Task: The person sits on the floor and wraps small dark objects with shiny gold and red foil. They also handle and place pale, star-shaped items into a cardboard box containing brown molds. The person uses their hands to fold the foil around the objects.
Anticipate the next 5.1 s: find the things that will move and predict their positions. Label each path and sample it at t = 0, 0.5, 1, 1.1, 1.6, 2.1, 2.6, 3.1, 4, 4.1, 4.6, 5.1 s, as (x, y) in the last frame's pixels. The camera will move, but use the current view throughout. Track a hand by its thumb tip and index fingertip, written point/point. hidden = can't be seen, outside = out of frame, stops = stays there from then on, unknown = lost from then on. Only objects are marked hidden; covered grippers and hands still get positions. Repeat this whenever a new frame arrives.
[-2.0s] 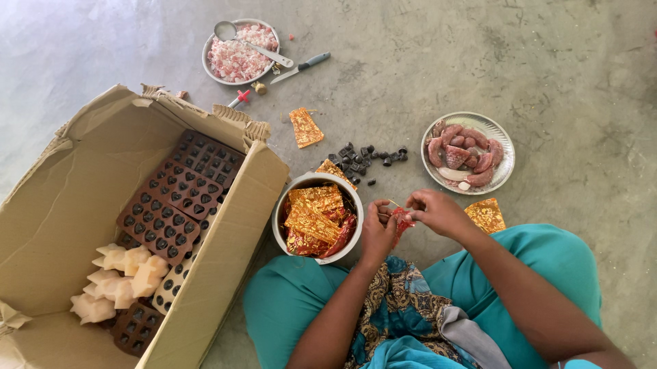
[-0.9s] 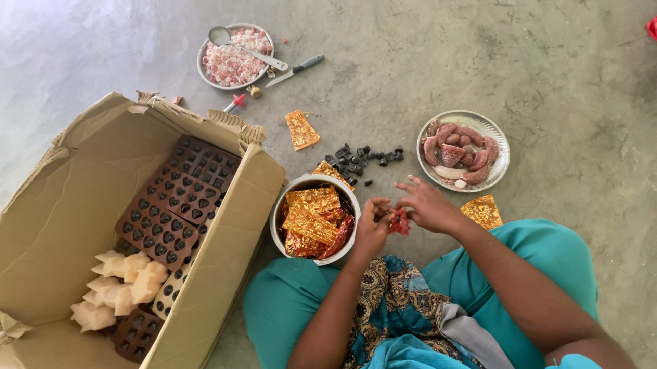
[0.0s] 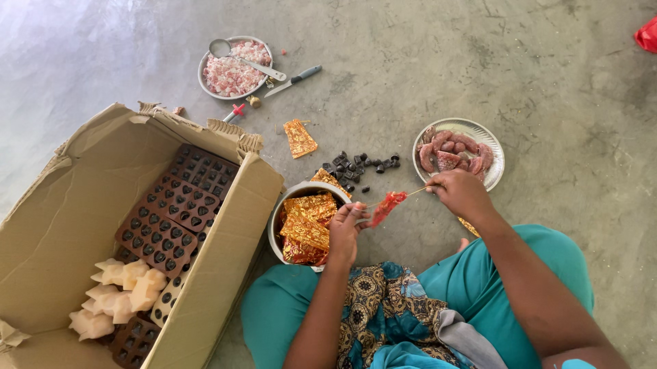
red and gold foil pouch: (386, 207) (381, 202) (402, 201) (402, 206) (399, 233) stops
gold foil pouch: (468, 225) (468, 225) (468, 225) (468, 225) (478, 224) (409, 193) (400, 189) (379, 209) (366, 220) (362, 223) (356, 232) (356, 211)
small dark molded piece: hidden hidden hidden hidden hidden hidden hidden hidden (380, 187) (375, 213) (376, 219) (381, 212)
left hand: (357, 206)/(362, 208) (349, 207)/(357, 206) (381, 219)/(385, 206) (388, 222)/(394, 220) (396, 235)/(387, 224) (385, 218)/(376, 202) (393, 228)/(393, 214) (372, 225)/(373, 227) stops
right hand: (429, 188)/(430, 184) (431, 187)/(432, 180) (439, 185)/(443, 181) (447, 203)/(449, 197) (479, 222)/(478, 219) (434, 180)/(435, 173) (421, 171)/(424, 168) (412, 179)/(413, 175) (385, 193)/(384, 186) (381, 216)/(378, 209) (379, 228)/(378, 223) (380, 231)/(374, 210)

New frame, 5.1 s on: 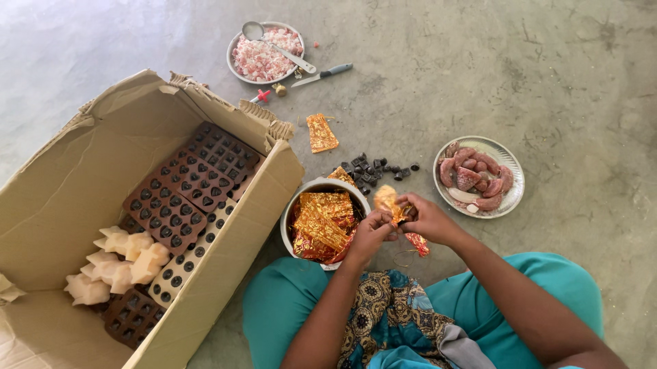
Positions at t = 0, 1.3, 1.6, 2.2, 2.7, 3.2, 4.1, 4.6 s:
gold foil pouch: (388, 204) (413, 211) (425, 182) (410, 203) (400, 197) (402, 196) (433, 212) (437, 222)
left hand: (392, 224)/(392, 224) (411, 236)/(409, 236) (415, 236)/(405, 227) (420, 237)/(398, 208) (424, 244)/(419, 211) (425, 244)/(428, 248) (432, 273)/(427, 272) (433, 279)/(432, 274)
right hand: (402, 229)/(398, 208) (424, 193)/(424, 197) (437, 176)/(433, 181) (433, 196)/(416, 191) (424, 198)/(406, 185) (426, 190)/(411, 179) (420, 204)/(418, 204) (415, 212)/(418, 209)

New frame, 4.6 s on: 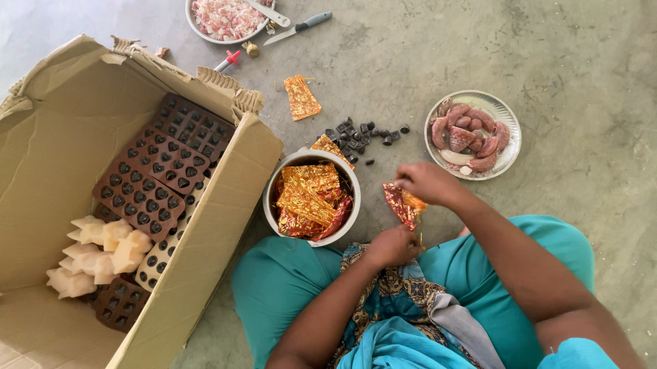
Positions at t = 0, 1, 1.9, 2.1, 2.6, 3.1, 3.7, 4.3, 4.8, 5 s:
gold foil pouch: (413, 201) (406, 192) (409, 205) (388, 198) stops
gold foil pouch: (310, 176) (310, 176) (294, 183) (292, 182) (305, 178) (363, 192) (374, 183) (367, 215) (375, 206) (371, 200)
left hand: (417, 251)/(416, 245) (383, 249)/(379, 246) (336, 183)/(327, 176) (327, 176)/(323, 176) (326, 179)/(323, 177) (343, 182)/(347, 180) (365, 198)/(361, 192) (366, 213)/(363, 205) (365, 207)/(363, 202) (364, 204)/(363, 197)
right hand: (397, 185)/(400, 180) (426, 189)/(427, 181) (392, 184)/(391, 173) (391, 183)/(391, 172) (389, 182)/(389, 174) (373, 202)/(368, 178) (379, 189)/(373, 174) (389, 158)/(378, 147) (384, 156)/(386, 148) (380, 158)/(380, 148)

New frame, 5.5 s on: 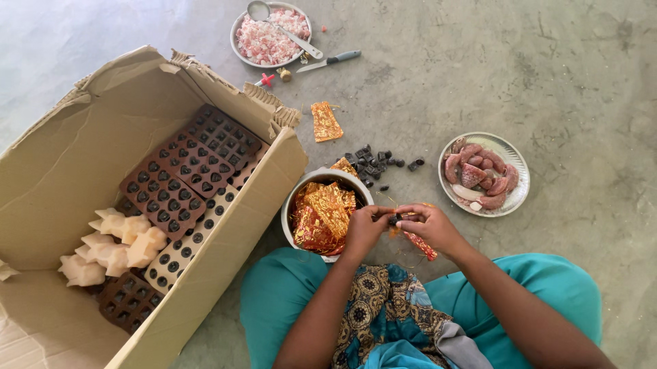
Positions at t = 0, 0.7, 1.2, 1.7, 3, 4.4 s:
gold foil pouch: (394, 228) (397, 221) (398, 226) (398, 227) (413, 204) (401, 191)
left hand: (390, 215)/(392, 211) (393, 217)/(397, 211) (393, 218)/(398, 213) (391, 218)/(396, 216) (413, 230)/(393, 218) (351, 188)/(348, 188)
right hand: (401, 226)/(397, 214) (403, 221)/(402, 216) (405, 222)/(411, 193) (410, 224)/(399, 206) (434, 192)/(426, 193) (457, 170)/(461, 174)

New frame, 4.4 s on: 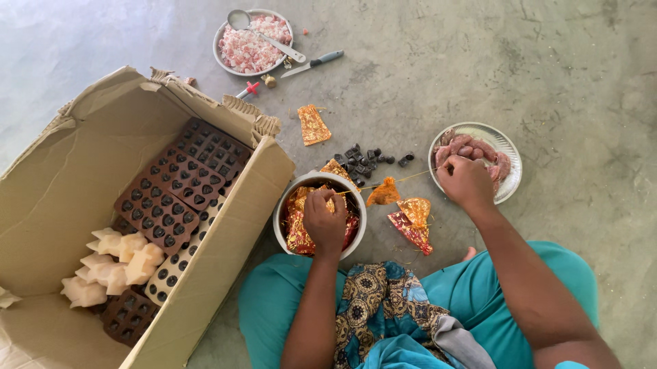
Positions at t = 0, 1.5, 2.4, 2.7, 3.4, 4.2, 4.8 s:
gold foil pouch: (384, 193) (412, 214) (410, 223) stops
gold foil pouch: (318, 214) (318, 214) (329, 209) (318, 203) (349, 211) (338, 210) (343, 205)
small dark molded piece: (375, 187) (375, 187) (375, 187) (375, 187) (381, 181) (343, 204) (348, 202)
left hand: (334, 193)/(330, 193) (401, 253)/(403, 237) (322, 224)/(332, 218) (329, 211)/(329, 206) (338, 217)/(338, 214) (333, 212)/(333, 208) (335, 213)/(332, 209)
right hand: (441, 167)/(446, 170) (397, 205)/(396, 195) (396, 200)/(393, 187) (397, 197)/(397, 189) (386, 183)/(379, 179) (352, 208)/(348, 202) (359, 209)/(349, 181)

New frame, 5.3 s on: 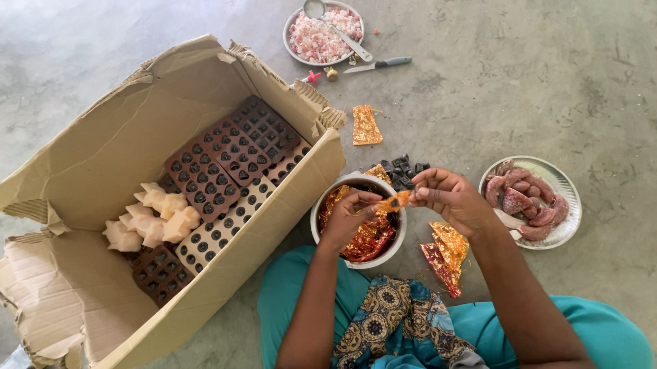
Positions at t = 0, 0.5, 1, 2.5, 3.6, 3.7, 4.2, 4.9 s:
gold foil pouch: (395, 202) (403, 194) (410, 198) (399, 187) (452, 226) stops
gold foil pouch: hidden hidden hidden hidden (355, 199) (355, 199) (354, 202) (374, 201)
left hand: (377, 209)/(379, 200) (371, 202)/(375, 188) (369, 196)/(370, 192) (332, 190)/(327, 185) (427, 251)/(437, 245) (427, 263)/(440, 256) (378, 218)/(382, 214) (366, 203)/(369, 197)
right hand: (424, 190)/(417, 182) (433, 182)/(425, 176) (436, 181)/(428, 175) (471, 157)/(473, 161) (480, 240)/(480, 229) (479, 232)/(479, 217) (445, 225)/(445, 211) (451, 218)/(450, 206)

